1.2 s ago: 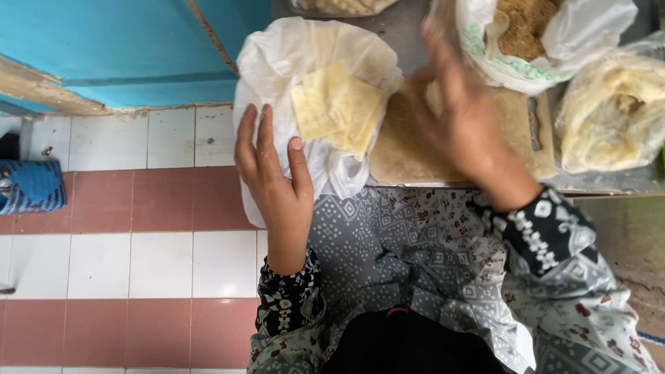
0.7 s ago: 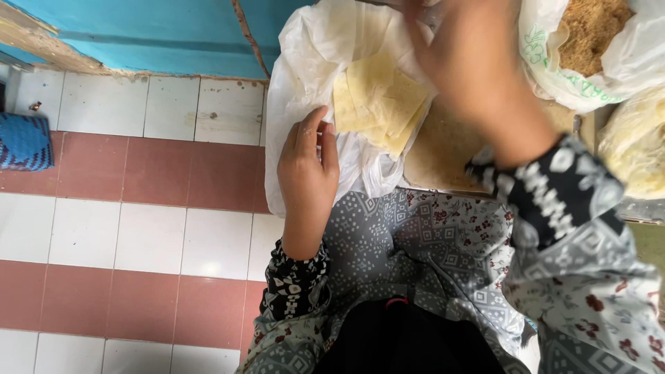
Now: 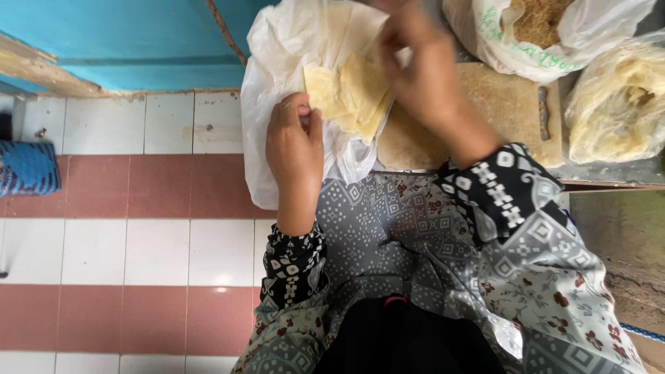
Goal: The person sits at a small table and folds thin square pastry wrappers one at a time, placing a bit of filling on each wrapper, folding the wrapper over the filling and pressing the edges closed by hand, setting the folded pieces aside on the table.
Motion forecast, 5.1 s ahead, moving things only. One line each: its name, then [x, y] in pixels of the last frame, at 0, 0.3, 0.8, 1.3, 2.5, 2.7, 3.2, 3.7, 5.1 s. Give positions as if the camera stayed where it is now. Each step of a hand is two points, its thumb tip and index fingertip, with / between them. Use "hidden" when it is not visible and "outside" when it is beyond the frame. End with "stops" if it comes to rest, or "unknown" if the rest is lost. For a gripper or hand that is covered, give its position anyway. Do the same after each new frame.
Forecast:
thin yellow pastry wrapper: [324, 91] [332, 91] [380, 104] [430, 103] [417, 128] [414, 133] [408, 130] [412, 139] [441, 159]
thin yellow pastry wrapper: hidden hidden hidden [341, 117] [360, 103] stops
thin yellow pastry wrapper: hidden hidden hidden hidden hidden hidden hidden [376, 138] [345, 77]
left hand: [319, 110]/[308, 97] [323, 105]/[310, 91] [380, 133]/[365, 114] [341, 126]/[326, 116] [420, 152]/[415, 133] [406, 143]/[407, 130] [404, 150]/[409, 134] [348, 142]/[354, 134] [443, 163]/[439, 139]
right hand: [387, 47]/[385, 26] [355, 88]/[326, 33] [393, 103]/[408, 48] [446, 109]/[469, 58] [429, 146]/[453, 103] [437, 138]/[461, 99] [415, 151]/[456, 98] [448, 134]/[468, 98] [473, 152]/[487, 110]

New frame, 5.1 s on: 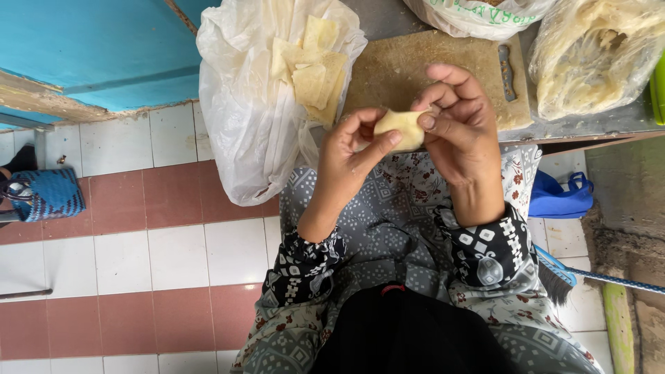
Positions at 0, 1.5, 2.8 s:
thin yellow pastry wrapper: [401, 130] [381, 130] [417, 145]
left hand: [397, 133]/[392, 109] [363, 145]/[370, 129] [373, 159]/[381, 141]
right hand: [425, 118]/[434, 72] [392, 159]/[396, 137] [443, 110]/[435, 109]

